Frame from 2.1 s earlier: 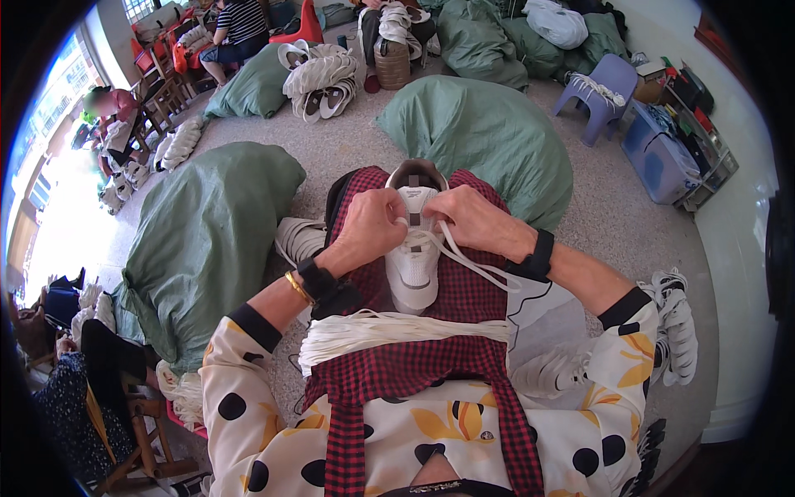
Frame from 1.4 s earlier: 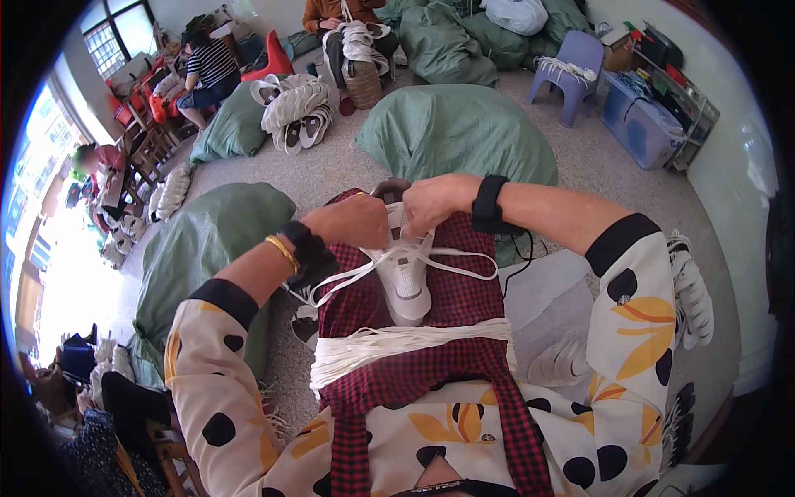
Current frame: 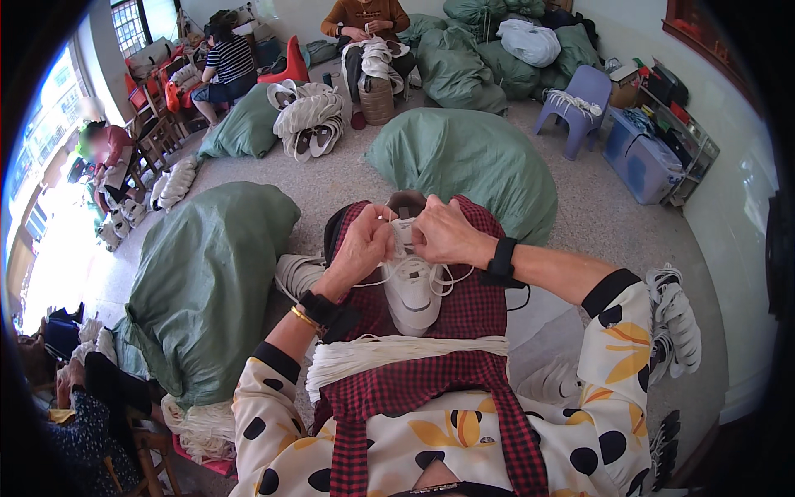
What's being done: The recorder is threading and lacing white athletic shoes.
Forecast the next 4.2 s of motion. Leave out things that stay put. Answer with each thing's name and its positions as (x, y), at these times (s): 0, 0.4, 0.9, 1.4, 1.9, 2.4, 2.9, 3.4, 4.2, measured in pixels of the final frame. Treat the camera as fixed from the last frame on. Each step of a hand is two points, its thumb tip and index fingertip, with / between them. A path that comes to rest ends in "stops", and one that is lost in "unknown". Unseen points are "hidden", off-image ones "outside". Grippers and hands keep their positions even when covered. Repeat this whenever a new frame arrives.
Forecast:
left hand: (388, 222)/(392, 221) (392, 228)/(394, 228) (362, 246)/(359, 248) (385, 254)/(381, 248) (389, 255)/(383, 249) (391, 246)/(389, 240) (387, 249)/(386, 243) (389, 251)/(389, 243) (364, 246)/(359, 249)
right hand: (424, 244)/(426, 243) (422, 241)/(421, 239) (434, 243)/(439, 245) (432, 243)/(434, 242) (430, 249)/(428, 247) (416, 248)/(415, 243) (418, 244)/(422, 241) (415, 247)/(415, 248) (411, 236)/(412, 226)

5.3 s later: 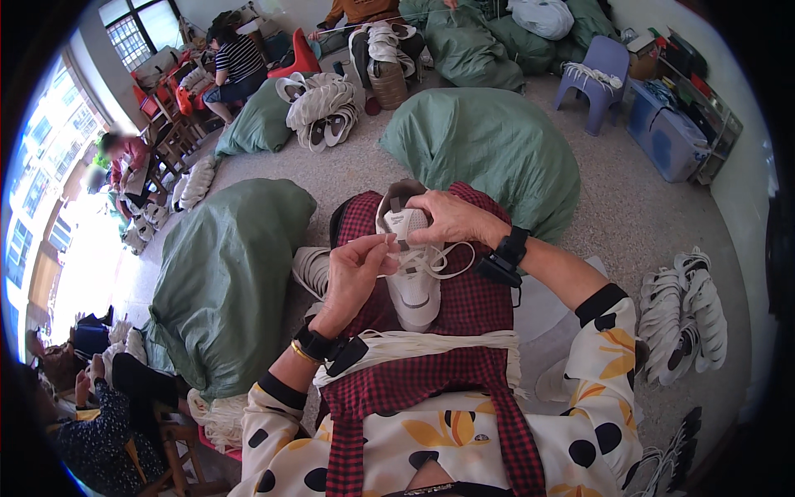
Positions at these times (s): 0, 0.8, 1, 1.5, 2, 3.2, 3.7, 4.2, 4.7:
left hand: (384, 247)/(393, 241) (387, 250)/(382, 248) (395, 253)/(389, 252) (397, 246)/(396, 243) (402, 243)/(402, 231) (399, 234)/(394, 230) (400, 241)/(387, 244) (322, 241)/(317, 239) (339, 250)/(338, 228)
right hand: (412, 241)/(411, 216) (420, 249)/(415, 227) (424, 249)/(416, 221) (427, 245)/(416, 210) (428, 244)/(417, 209) (493, 217)/(492, 211) (439, 235)/(453, 239) (481, 214)/(489, 219) (482, 199)/(481, 194)

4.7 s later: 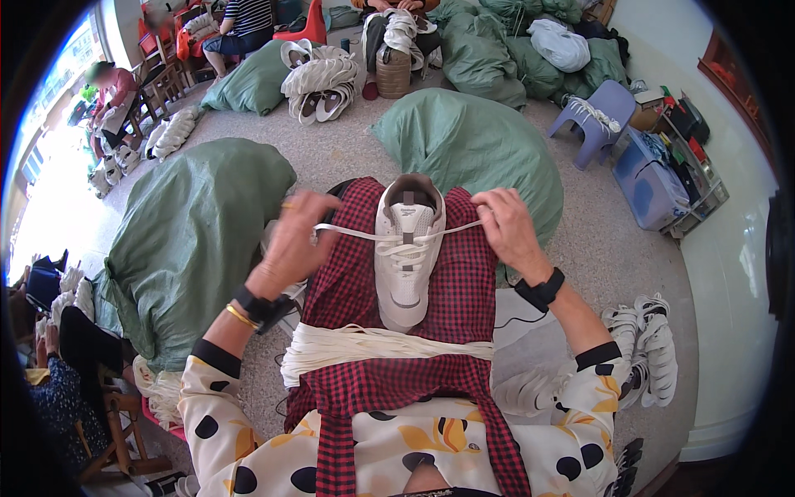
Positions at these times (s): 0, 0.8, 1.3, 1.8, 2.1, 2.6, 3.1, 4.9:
left hand: (326, 232)/(330, 209) (385, 223)/(385, 210) (387, 227)/(384, 209) (366, 232)/(353, 241) (383, 229)/(379, 218) (390, 236)/(387, 225) (389, 236)/(387, 229) (394, 222)/(389, 204)
right hand: (482, 208)/(481, 204) (437, 230)/(441, 232) (459, 218)/(460, 217) (430, 233)/(425, 218) (436, 204)/(428, 194) (428, 241)/(430, 230) (423, 242)/(429, 233) (430, 223)/(415, 199)

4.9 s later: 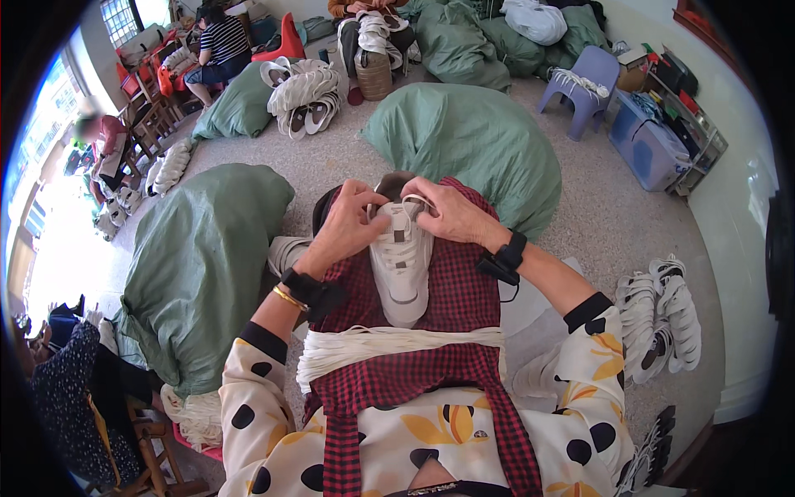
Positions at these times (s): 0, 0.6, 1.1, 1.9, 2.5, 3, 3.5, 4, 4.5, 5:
left hand: (388, 223)/(382, 205) (381, 232)/(368, 212) (316, 248)/(320, 236) (171, 253)/(171, 243) (359, 220)/(359, 215) (368, 235)/(367, 236) (368, 238)/(368, 237) (369, 235)/(366, 234) (373, 236)/(369, 232) (365, 233)/(371, 224)
right hand: (424, 219)/(406, 197) (456, 225)/(456, 220) (478, 221)/(471, 216) (651, 128)/(647, 116) (434, 230)/(433, 224) (424, 232)/(424, 228) (431, 229)/(433, 227) (425, 226)/(424, 224) (435, 222)/(431, 220) (422, 212)/(410, 207)

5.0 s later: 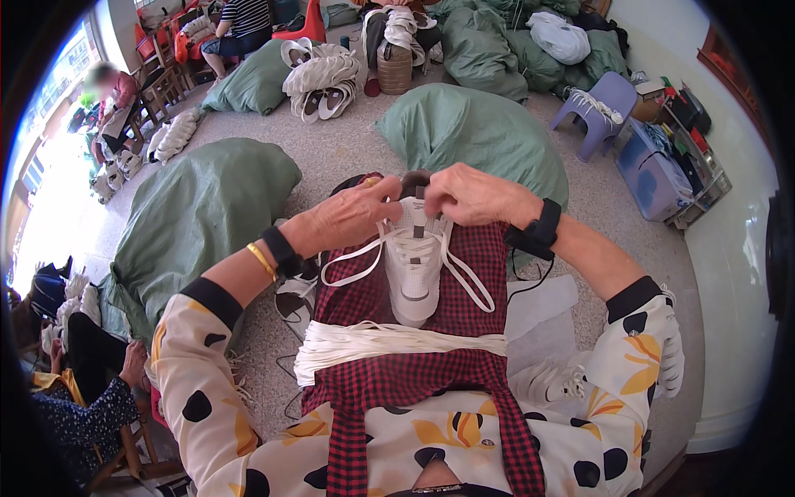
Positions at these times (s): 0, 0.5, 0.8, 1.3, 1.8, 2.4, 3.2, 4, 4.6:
left hand: (380, 225)/(388, 217) (382, 230)/(386, 220) (385, 227)/(389, 217) (370, 224)/(372, 218) (371, 230)/(377, 224) (372, 209)/(380, 199) (424, 216)/(426, 210) (274, 218)/(272, 219) (373, 231)/(385, 222)
right hand: (441, 211)/(429, 205) (403, 223)/(402, 205) (427, 194)/(431, 191) (536, 205)/(536, 202) (456, 214)/(455, 213) (434, 228)/(431, 205) (437, 233)/(438, 218) (485, 201)/(472, 185) (458, 236)/(460, 226)

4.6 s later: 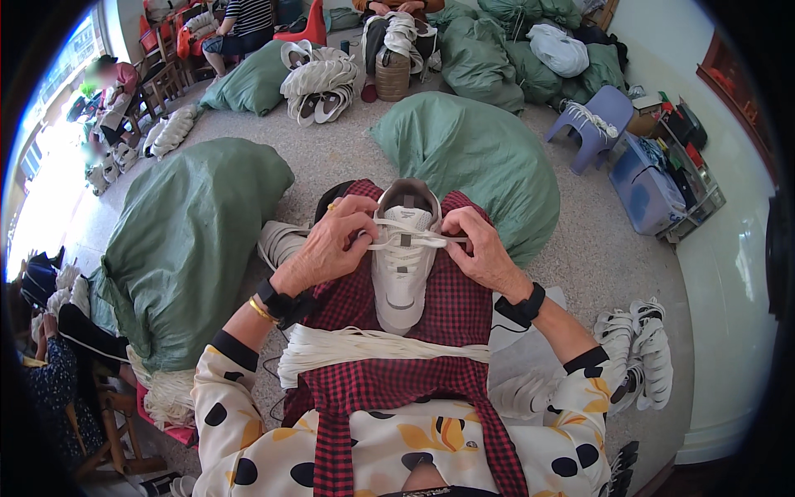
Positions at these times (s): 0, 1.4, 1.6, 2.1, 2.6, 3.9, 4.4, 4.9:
left hand: (363, 237)/(375, 228) (329, 210)/(334, 202) (323, 210)/(327, 202) (266, 200)/(269, 192) (387, 200)/(391, 195) (415, 226)/(423, 221) (389, 197)/(395, 192) (345, 216)/(351, 208)
right hand: (448, 245)/(450, 236) (493, 220)/(492, 215) (512, 212)/(509, 203) (537, 212)/(536, 206) (458, 224)/(461, 218) (440, 228)/(443, 218) (437, 224)/(432, 218) (450, 234)/(451, 227)

